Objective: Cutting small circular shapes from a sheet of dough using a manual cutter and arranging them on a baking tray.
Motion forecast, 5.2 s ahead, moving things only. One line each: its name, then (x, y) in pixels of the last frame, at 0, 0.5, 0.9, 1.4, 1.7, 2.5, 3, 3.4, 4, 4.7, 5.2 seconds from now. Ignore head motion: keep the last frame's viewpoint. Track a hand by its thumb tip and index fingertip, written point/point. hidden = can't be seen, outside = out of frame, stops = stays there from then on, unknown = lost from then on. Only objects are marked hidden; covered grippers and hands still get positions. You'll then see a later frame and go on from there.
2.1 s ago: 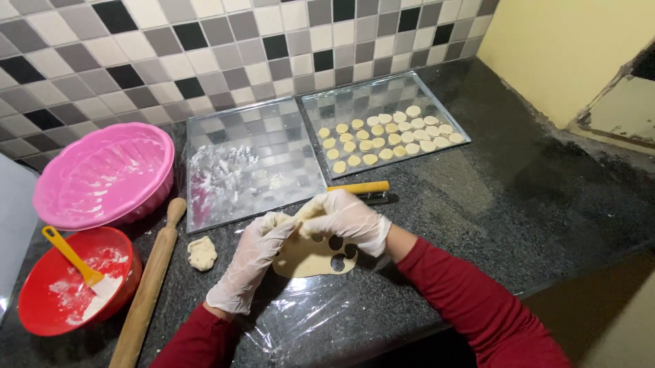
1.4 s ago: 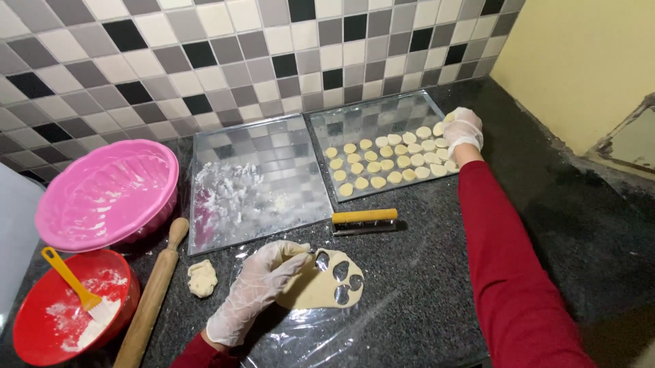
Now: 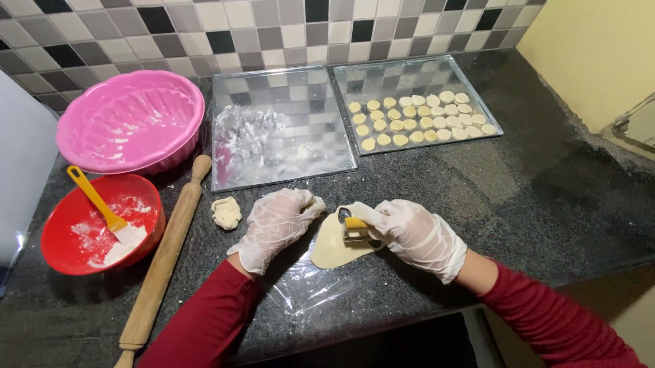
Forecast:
yellow-handled metal cutter: (359, 229) (360, 233) (370, 235) (368, 239) (371, 237) (391, 184) (410, 180) stops
dough sheet with holes: (339, 245) (339, 245) (339, 245) (339, 245) (339, 245) (339, 245) (339, 245) (348, 241) (348, 244) (341, 213) (344, 216)
left hand: (324, 208)/(312, 220) (326, 211)/(315, 220) (325, 208)/(314, 217) (320, 208)/(312, 214) (321, 210)/(313, 214) (336, 235)/(344, 198) (361, 245)/(348, 219) (354, 244)/(345, 211) (341, 248)/(330, 238) (340, 201)/(324, 199) (336, 209)/(326, 201)
right hand: (376, 233)/(376, 232) (374, 236)/(374, 232) (361, 232)/(362, 226) (354, 235)/(344, 224) (341, 231)/(337, 220) (380, 185)/(373, 185) (342, 199)/(334, 187) (349, 242)/(342, 207) (353, 249)/(353, 236) (340, 224)/(336, 216) (349, 220)/(341, 217)

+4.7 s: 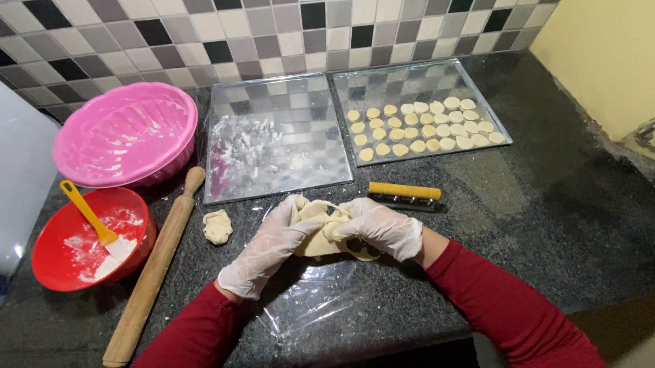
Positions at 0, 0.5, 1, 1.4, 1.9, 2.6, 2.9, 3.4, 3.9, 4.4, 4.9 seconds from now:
dough sheet with holes: (329, 232) (331, 236) (339, 235) (341, 233) (339, 233) (338, 238) (338, 238) (338, 241) (339, 247) stops
small dough circle: hidden hidden hidden hidden hidden hidden hidden hidden (315, 231) (325, 219) (328, 219)
left hand: (328, 219)/(313, 216) (325, 227)/(316, 218) (338, 242)/(326, 242) (335, 240)/(327, 244) (335, 238)/(330, 238) (334, 241)/(328, 241) (327, 238)/(321, 239) (334, 249)/(323, 246) (328, 240)/(323, 244) (329, 224)/(334, 221) (326, 217)/(319, 222)
right hand: (328, 244)/(324, 235) (336, 240)/(328, 237) (329, 234)/(328, 231) (332, 228)/(334, 228) (327, 238)/(331, 236) (332, 246)/(331, 243) (345, 242)/(340, 241) (338, 251)/(336, 245) (352, 255)/(352, 253) (335, 218)/(333, 213) (328, 226)/(325, 222)

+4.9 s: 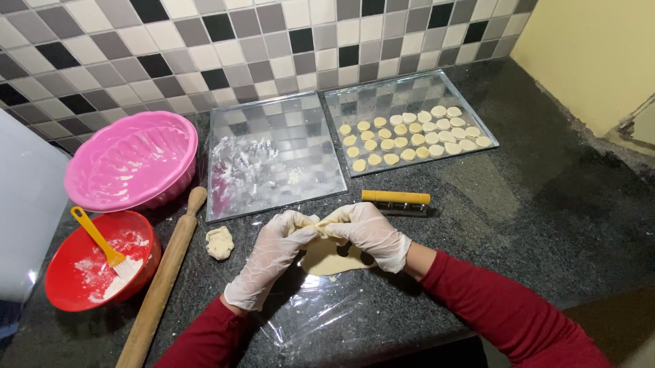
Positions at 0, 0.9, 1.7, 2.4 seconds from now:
small dough circle: (322, 227) (404, 94) (453, 96) (466, 119)
left hand: (320, 225)/(314, 230) (302, 215)/(307, 218) (303, 219)/(308, 220) (307, 219)/(311, 221)
right hand: (322, 233)/(319, 230) (397, 97)/(399, 99) (466, 99)/(471, 99) (473, 116)/(468, 116)

